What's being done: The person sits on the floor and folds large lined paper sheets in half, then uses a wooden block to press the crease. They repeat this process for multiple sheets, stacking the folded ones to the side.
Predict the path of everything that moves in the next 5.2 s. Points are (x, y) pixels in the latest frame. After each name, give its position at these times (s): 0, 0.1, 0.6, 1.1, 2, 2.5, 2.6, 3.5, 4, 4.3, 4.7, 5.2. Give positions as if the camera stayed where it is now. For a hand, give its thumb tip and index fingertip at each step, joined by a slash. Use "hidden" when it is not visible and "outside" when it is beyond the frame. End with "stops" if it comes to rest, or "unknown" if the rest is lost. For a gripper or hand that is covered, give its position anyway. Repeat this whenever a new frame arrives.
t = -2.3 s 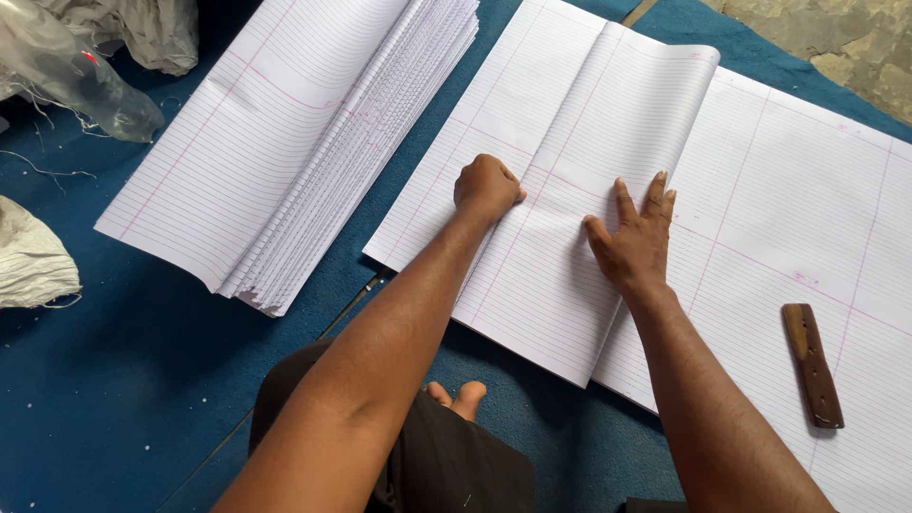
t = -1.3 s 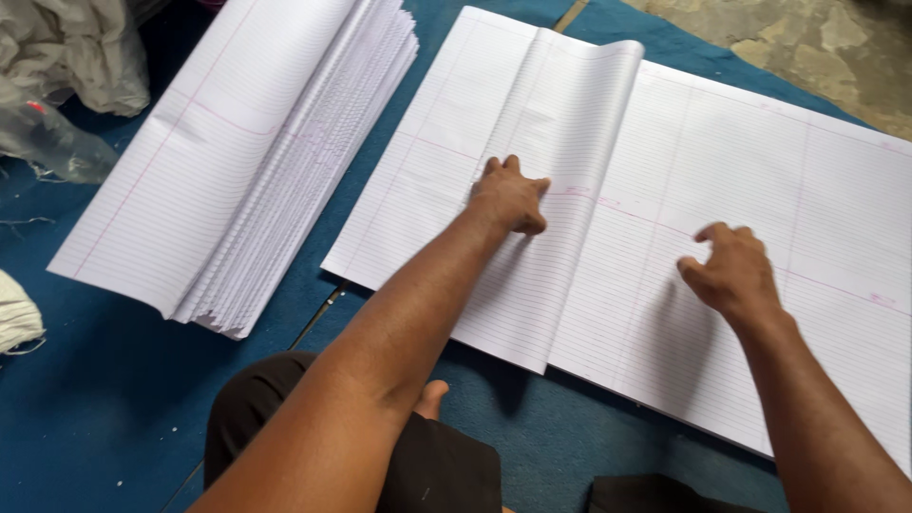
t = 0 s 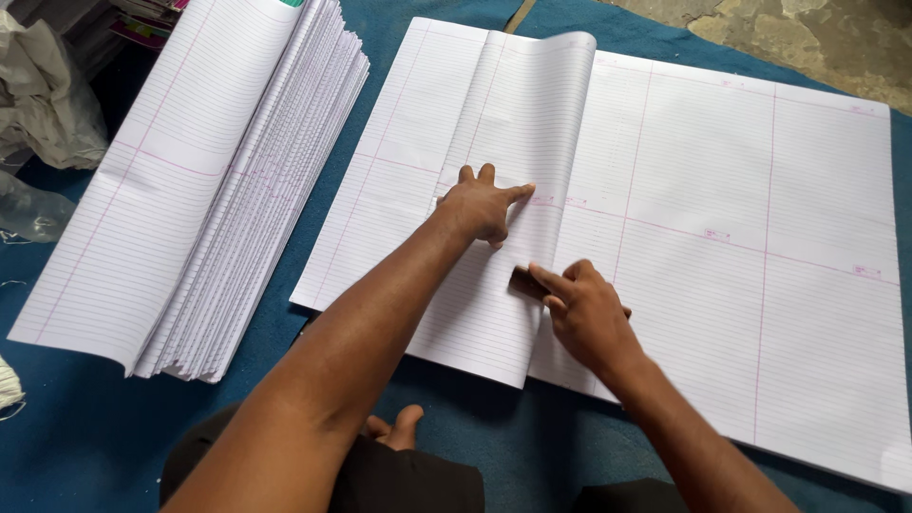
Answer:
dark wooden block: (567, 296) (569, 297) (587, 178) (606, 90) (612, 107) (584, 194) (579, 218) (558, 387) (637, 335) (801, 330) outside outside
narrow folded bundle of lined paper: (506, 202) (505, 205) (508, 207) (508, 209) (512, 210) (507, 204) (505, 208) (511, 210) (499, 203) (497, 203) (489, 205) (484, 205)
left hand: (491, 247)/(533, 189) (493, 249)/(533, 179) (496, 252)/(530, 178) (485, 223)/(523, 182) (486, 229)/(522, 190) (498, 251)/(513, 187) (500, 253)/(504, 185) (498, 247)/(483, 208) (523, 256)/(519, 245) (552, 270)/(531, 234) (543, 263)/(522, 213) (520, 242)/(520, 197)
right hand: (540, 302)/(531, 269) (544, 301)/(536, 268) (571, 185)/(565, 159) (594, 96)/(594, 64) (602, 116)/(601, 87) (569, 197)/(559, 169) (562, 221)/(550, 192) (543, 391)/(511, 365) (622, 334)/(597, 303) (774, 312)/(783, 275) outside (910, 365)/outside

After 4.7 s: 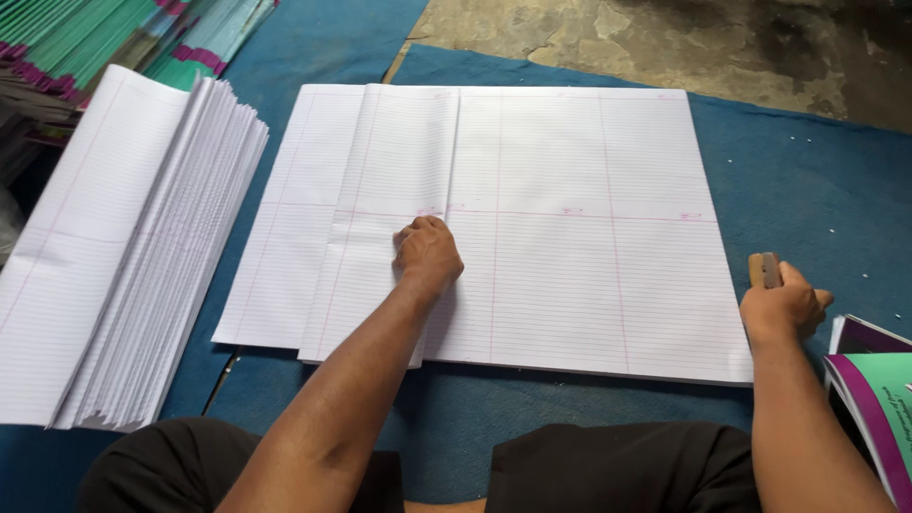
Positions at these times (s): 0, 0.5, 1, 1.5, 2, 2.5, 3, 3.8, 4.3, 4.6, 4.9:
narrow folded bundle of lined paper: (390, 214) (388, 215) (429, 204) (431, 194) (409, 215) (371, 217) (210, 193) (90, 245) (93, 243) (104, 243) (84, 231)
left hand: (446, 254)/(421, 216) (426, 241)/(418, 203) (443, 193)/(436, 158) (398, 171)/(407, 153) (372, 234)/(365, 230) (330, 222)/(319, 205) (180, 196)/(159, 176) (56, 259)/(43, 245) (60, 258)/(11, 230) (48, 263)/(31, 241) (110, 207)/(104, 178)
right hand: (757, 293)/(776, 269) (746, 274)/(763, 251) (548, 238)/(563, 223) (474, 230)/(481, 244) (446, 264)/(466, 258) (389, 258)/(414, 243) (231, 236)/(259, 218) (81, 311)/(155, 288) (102, 302)/(179, 244) (108, 289)/(195, 248) (185, 251)/(259, 224)

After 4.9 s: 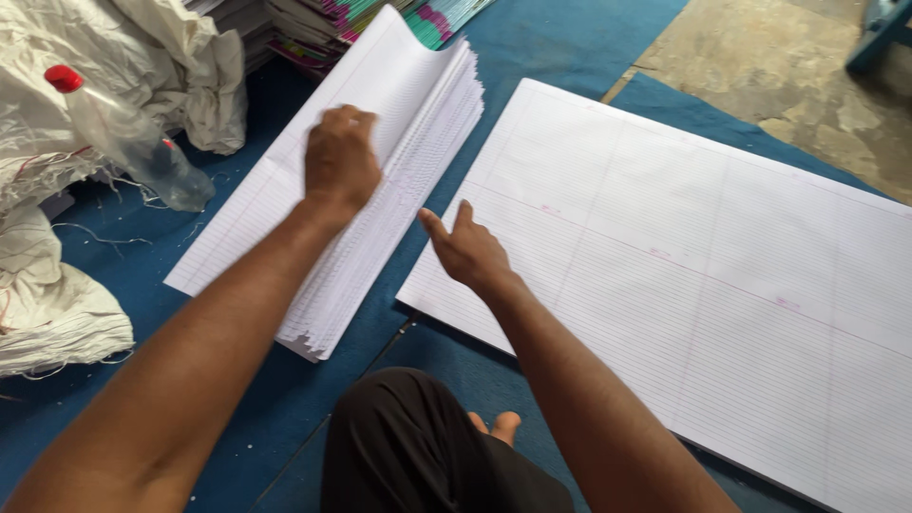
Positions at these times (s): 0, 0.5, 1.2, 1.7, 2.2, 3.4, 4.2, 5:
wide bundle of lined paper sheets: (693, 271) (693, 271) (693, 271) (693, 271) (693, 271) (720, 265) (691, 258) (697, 257)
left hand: (368, 143)/(375, 116) (548, 293)/(547, 268) (699, 391)/(697, 338) (765, 401)/(779, 392) (796, 417)/(807, 406) (892, 390)/(863, 393) (857, 304)/(844, 316) outside/(861, 294)
right hand: (420, 208)/(471, 202) (568, 315)/(589, 300) (753, 388)/(778, 373) (902, 457)/outside outside outside outside outside

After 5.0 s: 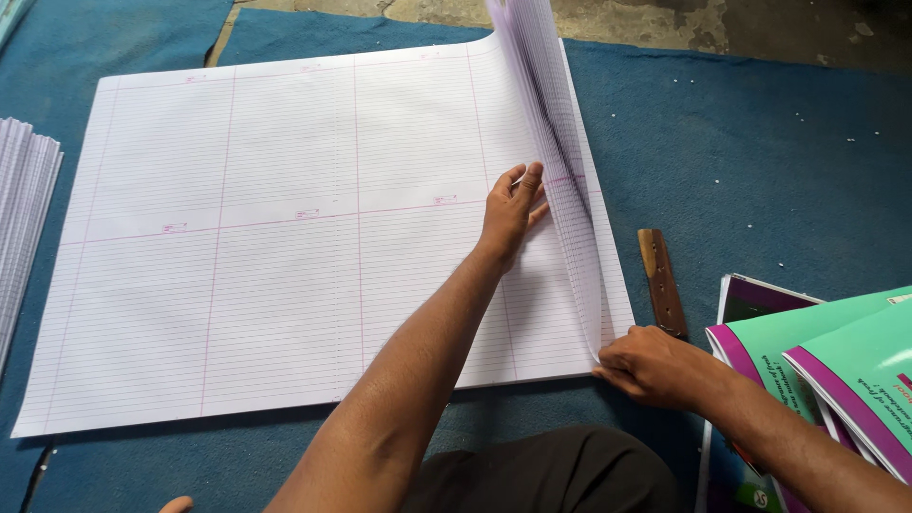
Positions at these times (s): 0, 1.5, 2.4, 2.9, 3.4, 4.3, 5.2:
left hand: (536, 167)/(526, 170) (564, 187)/(554, 175) (554, 184)/(560, 173) (566, 188)/(556, 177) (557, 191)/(565, 173) (560, 189)/(558, 200) (552, 181)/(522, 164)
right hand: (596, 375)/(630, 387) (593, 375)/(630, 383) (594, 376)/(629, 384) (594, 375)/(630, 384) (596, 375)/(634, 382) (599, 370)/(632, 386) (594, 184)/(593, 199)

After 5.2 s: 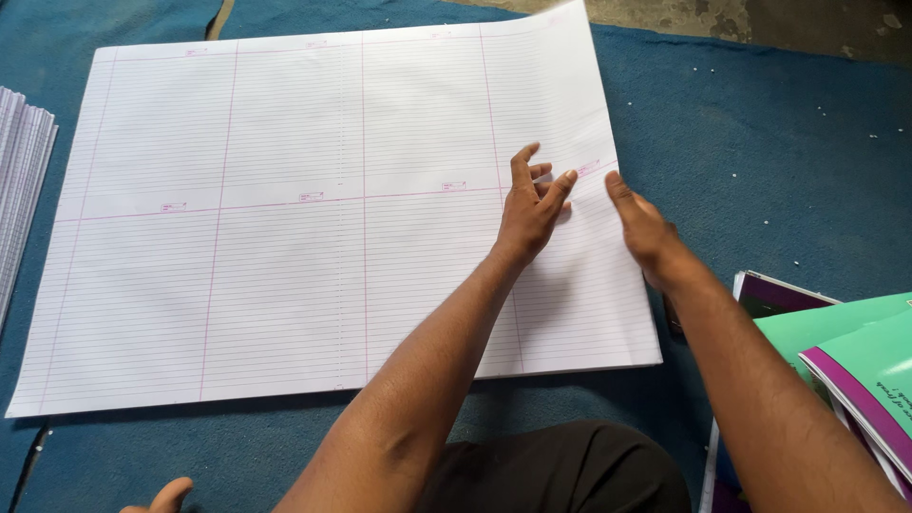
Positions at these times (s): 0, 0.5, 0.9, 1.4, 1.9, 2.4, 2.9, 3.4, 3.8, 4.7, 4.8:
wide bundle of lined paper sheets: (356, 198) (358, 199) (360, 203) (358, 204) (312, 209) (248, 207) (240, 208) (231, 210) stops
left hand: (568, 175)/(536, 156) (568, 165)/(555, 162) (555, 174)/(542, 192) (368, 208)/(365, 213) (213, 235)/(203, 236) (108, 237)/(90, 237) (97, 242)/(77, 235) (93, 241)/(72, 241) (68, 240)/(70, 240) (246, 264)/(197, 224) (246, 266)/(209, 207)
right hand: (612, 179)/(608, 194) (628, 225)/(633, 237) (543, 193)/(554, 213) (427, 223)/(450, 199) (377, 228)/(412, 168) (318, 234)/(352, 174) (315, 237)/(346, 180) (316, 220)/(338, 176) (313, 226)/(338, 181) (318, 231)/(350, 187) (324, 232)/(352, 188)

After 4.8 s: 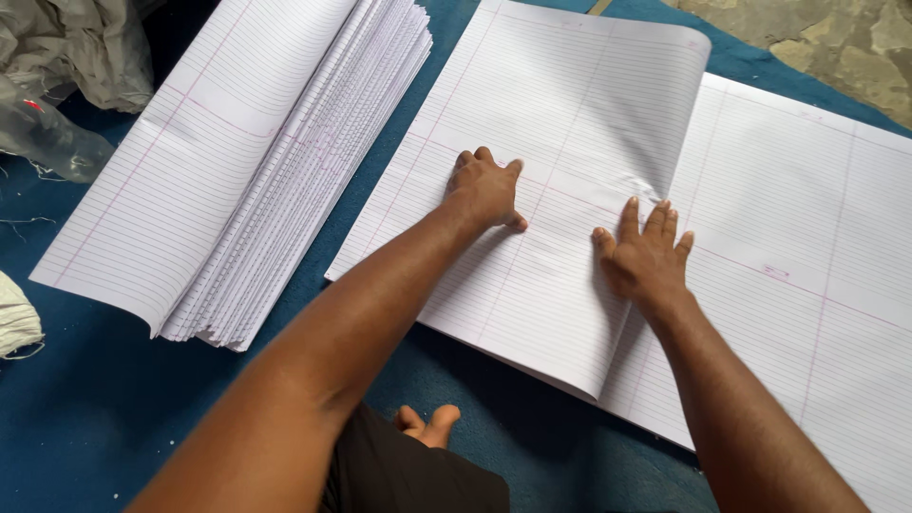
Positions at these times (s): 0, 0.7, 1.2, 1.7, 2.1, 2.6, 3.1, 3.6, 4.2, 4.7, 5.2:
dark wooden block: outside outside outside outside (750, 306) (663, 299) (698, 188) (716, 94) (718, 86) (704, 175) (679, 334)
left hand: (529, 232)/(513, 167) (546, 217)/(573, 202) (566, 275)/(562, 199) (563, 272)/(562, 188) (567, 272)/(584, 188) (569, 270)/(586, 188) (571, 269)/(588, 188) (562, 269)/(586, 186) (565, 271)/(588, 187) (565, 271)/(577, 185) (569, 271)/(546, 184)
right hand: (599, 231)/(636, 201) (848, 355)/(864, 336) outside outside (722, 294)/(711, 258) (631, 300)/(624, 265) (672, 202)/(676, 166) (694, 116)/(710, 83) (700, 111)/(716, 79) (675, 192)/(675, 157) (634, 323)/(619, 291)

